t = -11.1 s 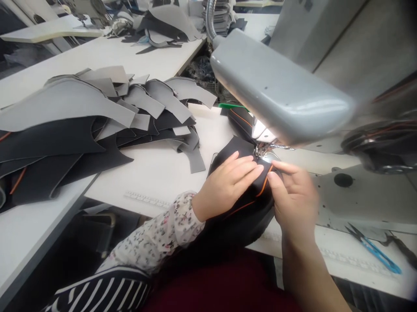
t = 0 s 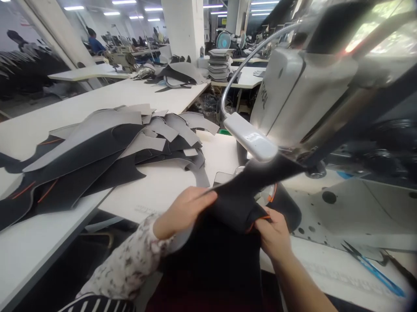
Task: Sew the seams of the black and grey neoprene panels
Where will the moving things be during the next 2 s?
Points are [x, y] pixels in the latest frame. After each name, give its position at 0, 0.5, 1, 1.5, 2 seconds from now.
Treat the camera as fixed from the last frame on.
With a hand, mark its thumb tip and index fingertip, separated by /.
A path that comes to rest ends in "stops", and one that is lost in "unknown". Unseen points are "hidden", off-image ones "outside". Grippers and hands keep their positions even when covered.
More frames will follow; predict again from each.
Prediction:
black and grey neoprene panel with orange trim: [228, 230] [237, 219] [248, 223] stops
left hand: [220, 198]/[228, 206] [228, 196]/[230, 176] [244, 196]/[254, 186] [245, 193]/[255, 184] [247, 192]/[255, 184]
right hand: [250, 216]/[255, 224] [246, 189]/[243, 188] [265, 191]/[267, 181] [266, 186]/[263, 181] [266, 182]/[263, 179]

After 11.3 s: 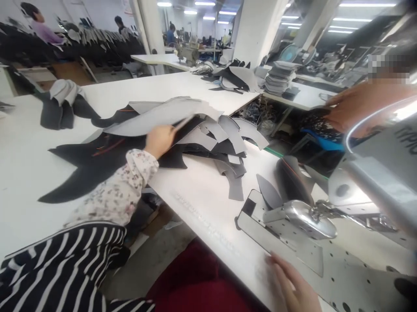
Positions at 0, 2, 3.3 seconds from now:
black and grey neoprene panel with orange trim: [147, 124] [287, 287] [292, 254]
left hand: [185, 135]/[180, 134] [299, 267]/[309, 272] [308, 243]/[325, 239]
right hand: [275, 270]/[271, 259] [324, 292]/outside [329, 241]/[327, 228]

